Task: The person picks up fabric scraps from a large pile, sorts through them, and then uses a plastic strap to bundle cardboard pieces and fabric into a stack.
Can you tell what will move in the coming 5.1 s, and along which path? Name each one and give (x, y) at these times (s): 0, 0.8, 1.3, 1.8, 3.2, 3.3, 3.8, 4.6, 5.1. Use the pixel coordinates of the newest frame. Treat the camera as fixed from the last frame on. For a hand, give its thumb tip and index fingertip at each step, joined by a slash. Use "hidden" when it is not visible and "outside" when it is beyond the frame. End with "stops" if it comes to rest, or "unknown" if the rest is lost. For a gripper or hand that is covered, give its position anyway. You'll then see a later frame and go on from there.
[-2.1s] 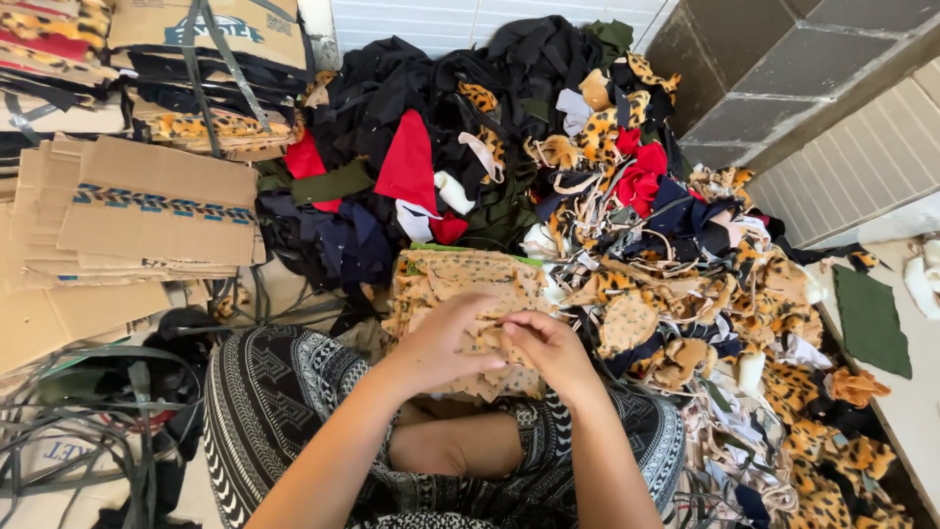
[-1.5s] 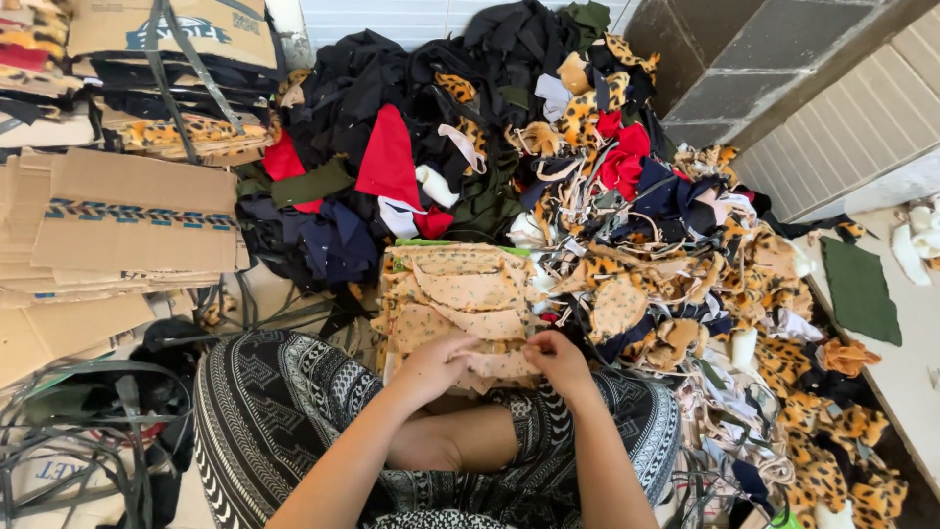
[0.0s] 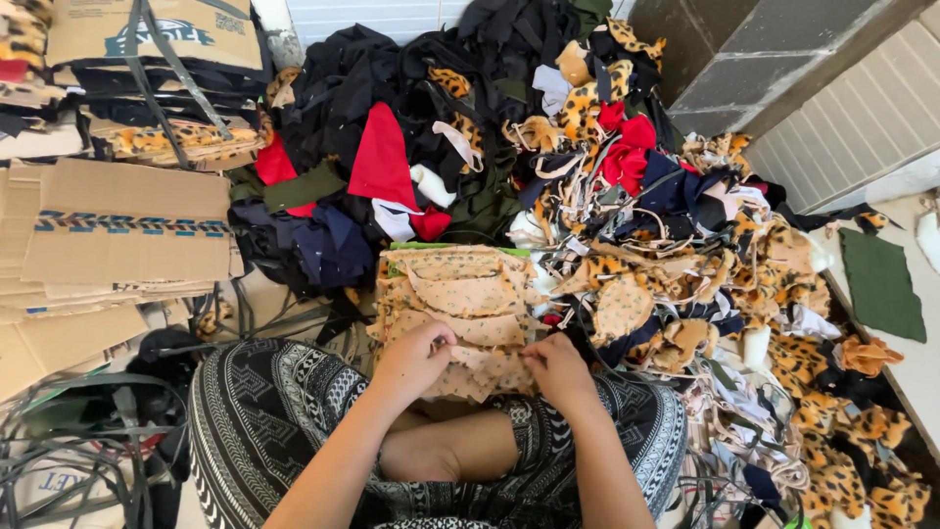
beige spotted fabric scrap: (485, 367) (504, 362) (504, 362) (504, 362) hidden hidden hidden hidden hidden
rounded leopard-print scrap: (621, 309) (622, 299) (614, 309) (617, 309) (411, 366) (408, 367) (445, 367) (422, 348) (422, 348)
oblong leopard-print scrap: hidden hidden hidden hidden hidden hidden hidden (590, 254) (578, 299)
left hand: (451, 352)/(453, 345) (483, 347)/(487, 343) (486, 335)/(492, 329) (506, 336)/(512, 333) (400, 360)/(390, 354) (395, 363)/(388, 357) (439, 352)/(434, 358) (567, 275)/(560, 272) (587, 297)/(582, 278)
right hand: (526, 360)/(525, 358) (601, 321)/(596, 311) (637, 288)/(640, 287) (635, 315)/(643, 310) (479, 355)/(470, 346) (473, 361)/(468, 350) (495, 343)/(488, 337) (613, 275)/(610, 268) (591, 298)/(589, 296)

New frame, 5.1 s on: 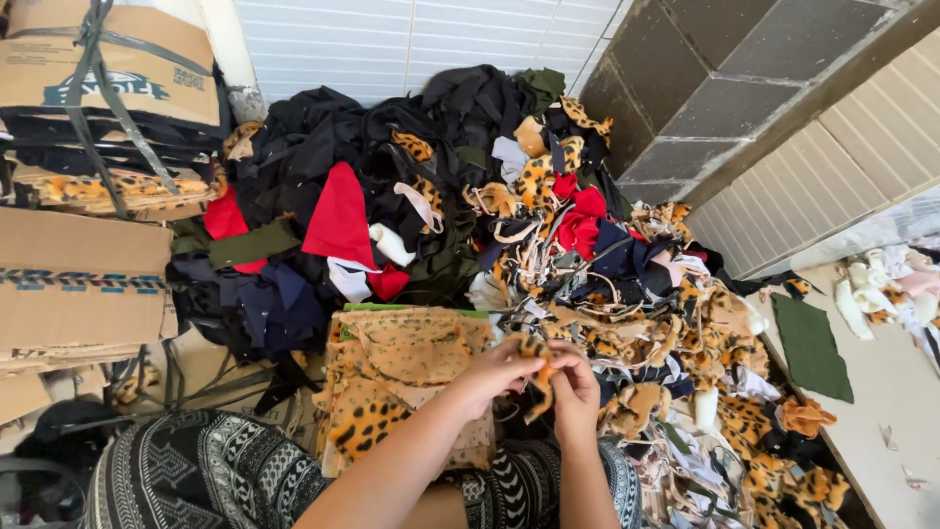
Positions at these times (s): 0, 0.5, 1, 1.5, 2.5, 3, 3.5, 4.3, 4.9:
oblong leopard-print scrap: (538, 367) (475, 391) (445, 358) (449, 347) (454, 430) (455, 433) (448, 437) (440, 443) (460, 448)
left hand: (546, 368)/(541, 346) (464, 406)/(471, 370) (400, 352)/(405, 343) (402, 343)/(412, 334) (391, 433)/(410, 421) (388, 448)/(409, 432) (386, 458)/(399, 451) (373, 446)/(386, 453) (481, 365)/(484, 359)
right hand: (551, 366)/(548, 364) (501, 385)/(499, 361) (481, 345)/(479, 326) (480, 344)/(482, 312) (485, 441)/(488, 394) (485, 442)/(481, 388) (494, 442)/(477, 392) (473, 426)/(470, 430) (503, 317)/(491, 303)

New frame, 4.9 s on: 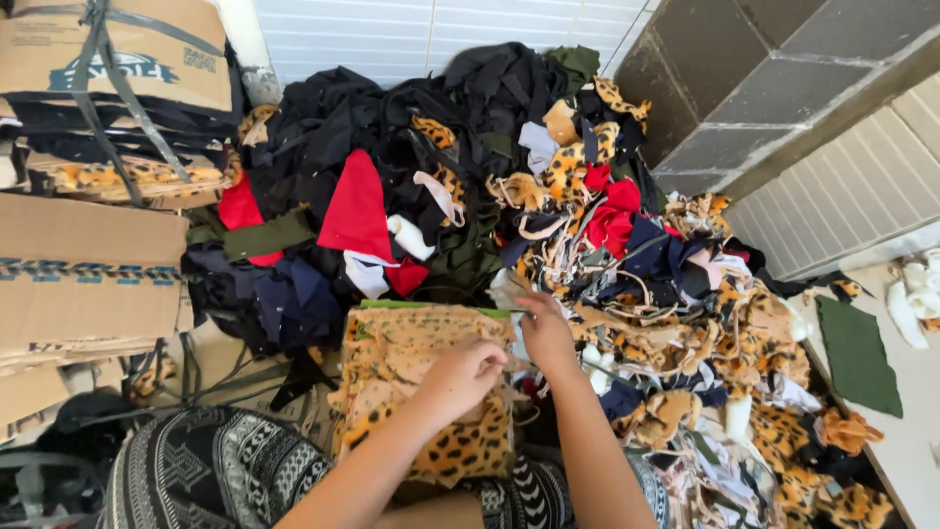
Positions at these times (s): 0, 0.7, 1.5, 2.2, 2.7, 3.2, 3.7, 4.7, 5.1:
wide leopard-print scrap: hidden (610, 282) (553, 265) (565, 254) (605, 283) (626, 323) (590, 304) (568, 382) (470, 409)
left hand: (502, 372)/(505, 365) (546, 370)/(548, 366) (544, 275)/(545, 261) (551, 260)/(543, 270) (585, 274)/(575, 267) (655, 361)/(627, 309) (563, 292)/(571, 289) (527, 357)/(536, 335) (462, 358)/(480, 345)
right hand: (525, 318)/(513, 304) (648, 289)/(655, 294) (560, 282)/(546, 263) (573, 296)/(562, 266) (637, 278)/(610, 290) (602, 314)/(604, 310) (605, 359)/(600, 344) (585, 369)/(577, 348) (527, 398)/(530, 394)

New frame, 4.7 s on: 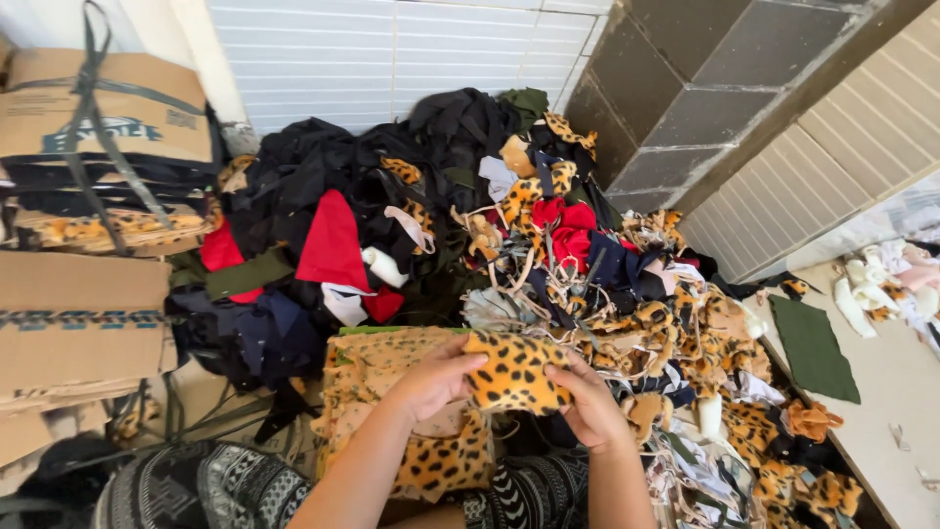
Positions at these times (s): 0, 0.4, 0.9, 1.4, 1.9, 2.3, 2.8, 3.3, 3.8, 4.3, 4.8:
wide leopard-print scrap: (517, 372) (441, 388) (408, 403) (360, 402) (364, 382) (389, 375) (377, 374) stops
long leopard-print strip: (523, 198) (523, 198) (523, 198) (523, 198) (523, 198) (523, 198) (523, 198) (532, 191) (543, 270) (540, 306) (559, 319)
left hand: (489, 361)/(499, 342) (427, 365)/(444, 353) (417, 435)/(414, 397) (347, 387)/(337, 371) (343, 373)/(343, 361) (384, 386)/(383, 358) (417, 337)/(419, 324) (494, 286)/(497, 282) (530, 278)/(534, 284) (550, 338)/(545, 319) (572, 361)/(576, 336)
right hand: (546, 370)/(539, 352) (494, 400)/(496, 397) (449, 371)/(455, 367) (400, 382)/(379, 360) (409, 364)/(396, 345) (427, 377)/(417, 360) (463, 333)/(446, 322) (513, 235)/(511, 217) (536, 377)/(547, 375) (543, 335)/(544, 335) (638, 361)/(647, 339)

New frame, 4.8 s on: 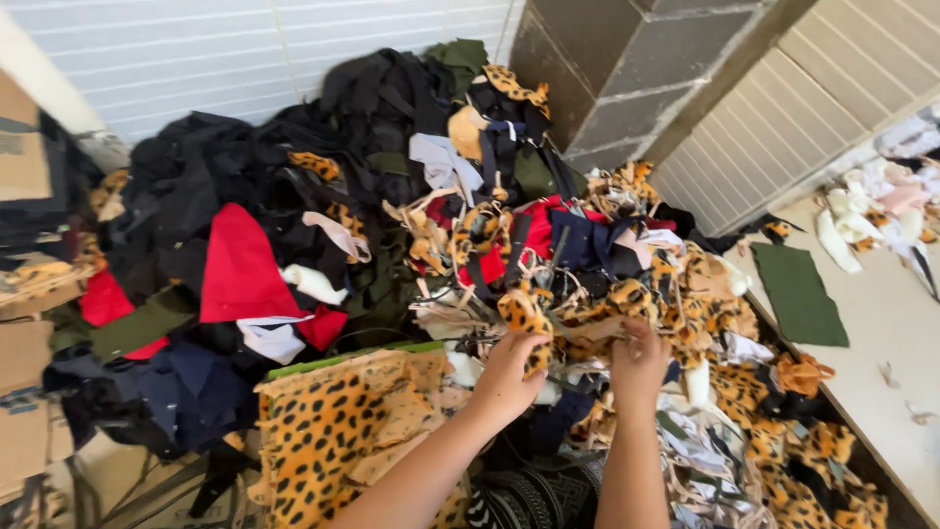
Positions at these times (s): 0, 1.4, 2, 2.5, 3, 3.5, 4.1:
long leopard-print strip: (526, 323) (537, 301) hidden hidden hidden hidden hidden
leopard-print fabric patch: hidden (671, 292) (595, 287) (601, 314) outside (379, 505) (354, 411)
left hand: (546, 370)/(548, 338) (549, 335)/(555, 322) (521, 322)/(521, 294) (565, 334)/(550, 328) (404, 419)/(467, 448) (352, 491)/(372, 453) (331, 433)/(328, 373)
right hand: (620, 347)/(628, 322) (680, 286)/(678, 287) (610, 302)/(619, 275) (613, 332)/(623, 306) (490, 478)/(463, 427) (457, 445)/(440, 451) (427, 399)/(408, 372)

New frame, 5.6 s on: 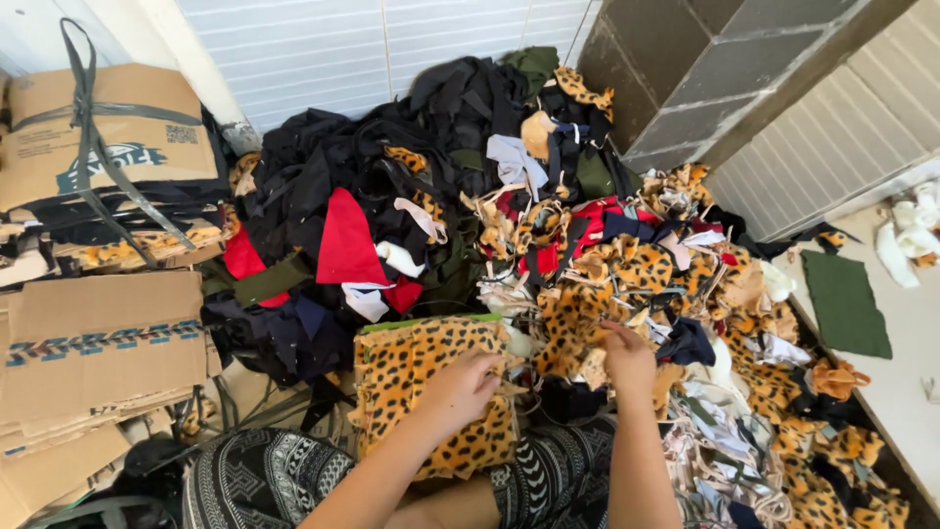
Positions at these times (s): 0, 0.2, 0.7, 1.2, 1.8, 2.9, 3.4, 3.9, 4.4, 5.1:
leopard-print fabric piece: (593, 335) (621, 334) (516, 421) (480, 420) (439, 465) (450, 415) (450, 424) (468, 416) stops
small leopard-print scrap: hidden hidden hidden hidden hidden hidden hidden hidden (622, 365) (520, 405)
left hand: (499, 382)/(503, 360) (517, 392)/(518, 376) (510, 377)/(527, 379) (487, 430)/(469, 402) (448, 430)/(456, 373) (425, 402)/(417, 401) (413, 408)/(409, 412) (435, 397)/(446, 391) (512, 404)/(523, 407) (486, 335)/(493, 346)
right hand: (607, 337)/(600, 326) (651, 328)/(656, 336) (538, 403)/(541, 388) (496, 366)/(495, 348) (498, 359)/(447, 374) (503, 402)/(496, 375) (497, 408)/(502, 396) (538, 364)/(557, 361) (609, 376)/(643, 366) (532, 407)/(512, 408)

